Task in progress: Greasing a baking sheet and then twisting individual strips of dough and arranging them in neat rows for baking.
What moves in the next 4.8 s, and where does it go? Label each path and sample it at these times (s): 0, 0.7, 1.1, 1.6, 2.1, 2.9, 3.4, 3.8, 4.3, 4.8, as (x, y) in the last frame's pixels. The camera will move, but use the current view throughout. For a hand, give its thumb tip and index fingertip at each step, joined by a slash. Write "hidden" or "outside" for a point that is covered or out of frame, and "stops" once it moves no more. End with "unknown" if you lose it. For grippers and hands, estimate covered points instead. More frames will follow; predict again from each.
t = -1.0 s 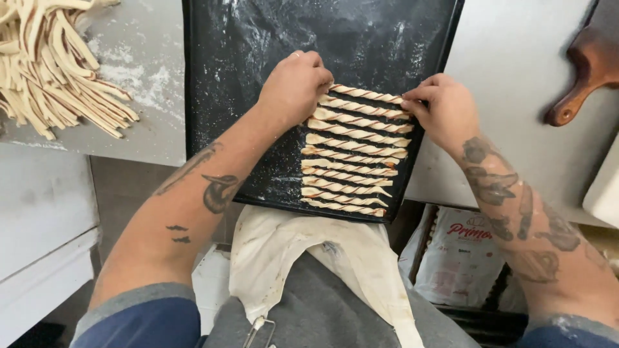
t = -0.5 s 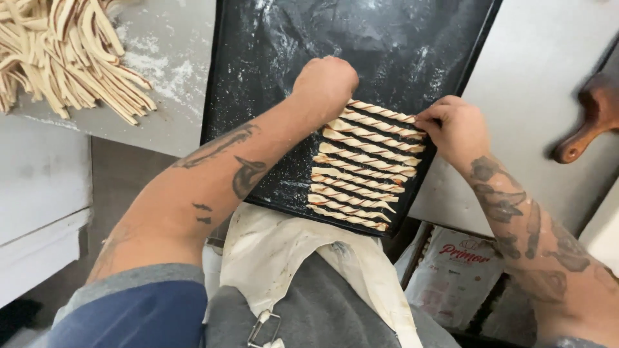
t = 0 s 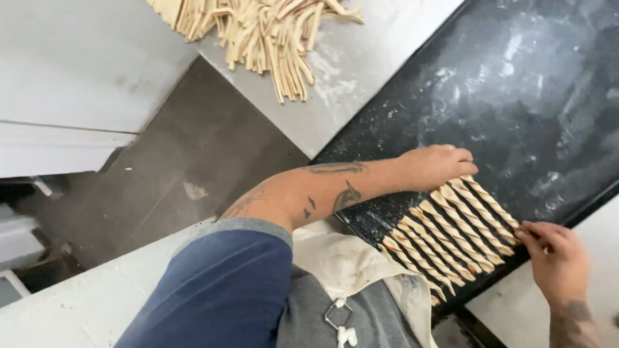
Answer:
dough strip with red filling: hidden hidden outside (259, 14) (243, 44) (304, 123) (325, 173) (369, 181) (437, 248) (491, 233)
left hand: (443, 169)/(466, 173) (289, 14)/(284, 5) outside outside (210, 19)/(206, 30) (279, 139)/(277, 166) (288, 155)/(300, 167) (336, 157)/(351, 146) (386, 233)/(385, 235) (461, 210)/(462, 207)
right hand: (521, 230)/(524, 223) (434, 236)/(440, 232) (356, 163)/(363, 151) (275, 55)/(285, 43) (265, 84)/(272, 71) (303, 161)/(351, 105) (351, 188)/(366, 177) (395, 215)/(401, 202) (468, 270)/(502, 245) (525, 254)/(535, 251)

